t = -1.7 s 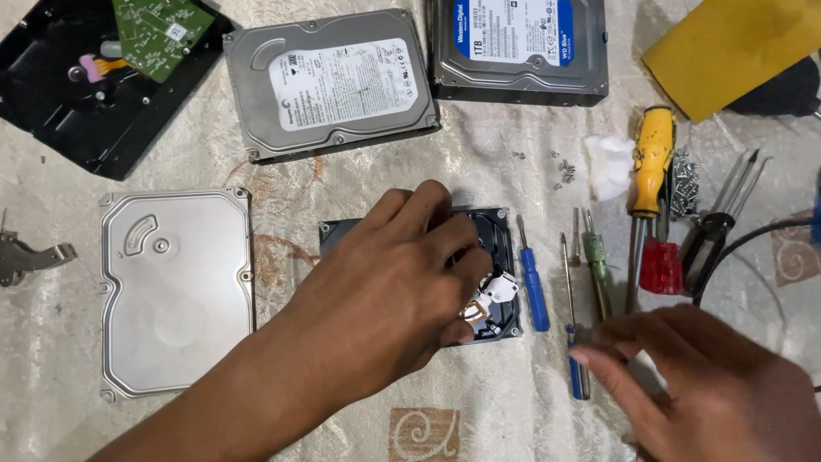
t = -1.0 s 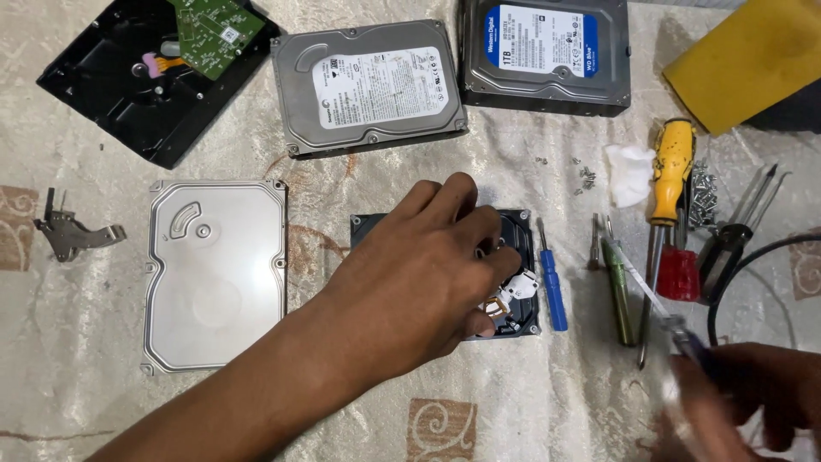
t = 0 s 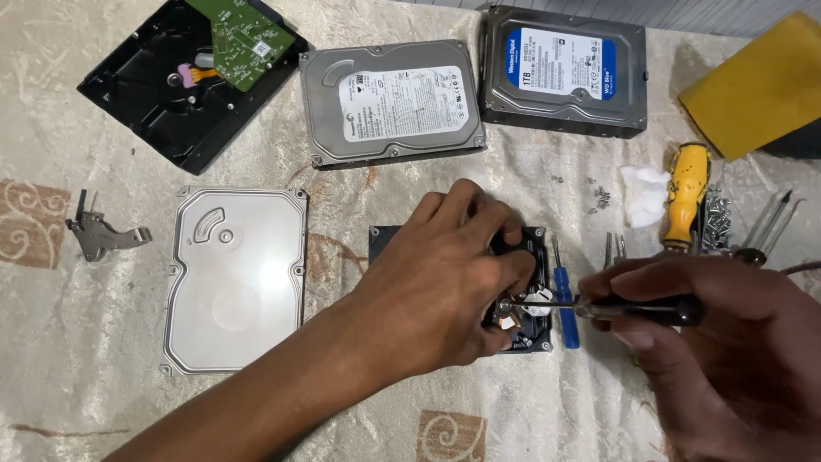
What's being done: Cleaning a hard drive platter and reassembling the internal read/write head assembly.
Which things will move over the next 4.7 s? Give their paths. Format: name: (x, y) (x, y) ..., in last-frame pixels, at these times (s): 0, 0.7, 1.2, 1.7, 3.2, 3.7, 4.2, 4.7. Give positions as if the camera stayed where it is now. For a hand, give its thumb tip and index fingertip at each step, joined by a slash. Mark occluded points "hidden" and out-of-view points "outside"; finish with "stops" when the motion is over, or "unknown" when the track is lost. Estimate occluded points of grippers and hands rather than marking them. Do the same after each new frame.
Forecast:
thin screwdriver with clear and dark blue handle: (593, 307) (579, 308) (567, 313) (572, 319) (567, 318) (534, 317) (546, 317) (556, 315)
left hand: (502, 349)/(518, 277) (498, 351)/(508, 291) (497, 349)/(507, 294) (497, 348)/(505, 297) (498, 344)/(506, 298) (498, 345)/(505, 297) (497, 345)/(506, 299) (505, 348)/(507, 292)
right hand: (626, 313)/(638, 282) (599, 325)/(609, 276) (561, 346)/(558, 297) (576, 356)/(595, 293) (559, 394)/(582, 312) (569, 341)/(547, 319) (530, 359)/(598, 320) (538, 362)/(582, 299)

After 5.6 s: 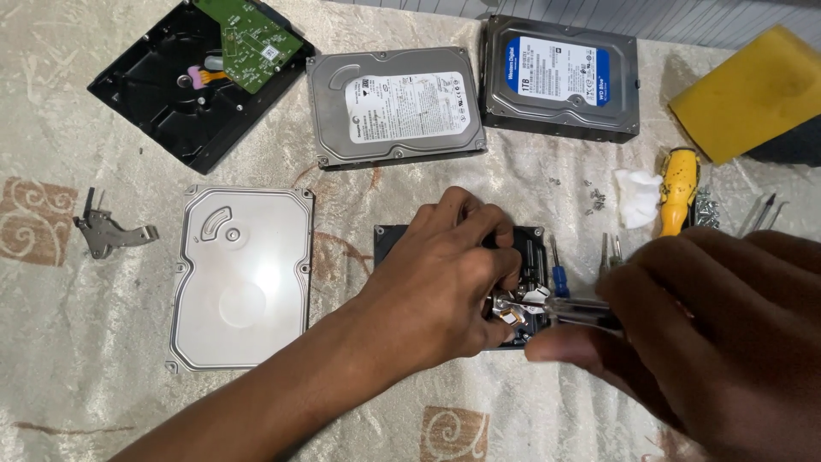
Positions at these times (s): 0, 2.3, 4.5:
left hand: (522, 341)/(500, 292) (496, 338)/(504, 304) (504, 329)/(496, 282)
right hand: (517, 339)/(655, 333) (567, 345)/(589, 299) unknown

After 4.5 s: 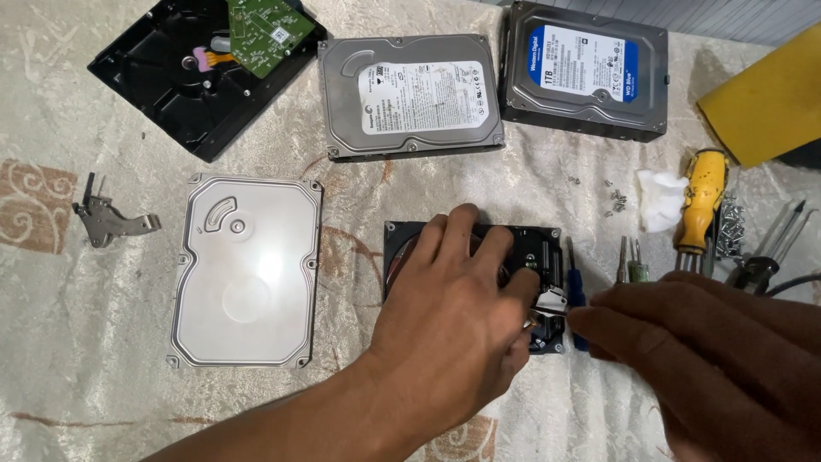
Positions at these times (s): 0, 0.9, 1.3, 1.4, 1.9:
left hand: (515, 340)/(509, 291) (516, 341)/(503, 254) (511, 341)/(516, 283) (515, 342)/(517, 284) (517, 344)/(513, 296)

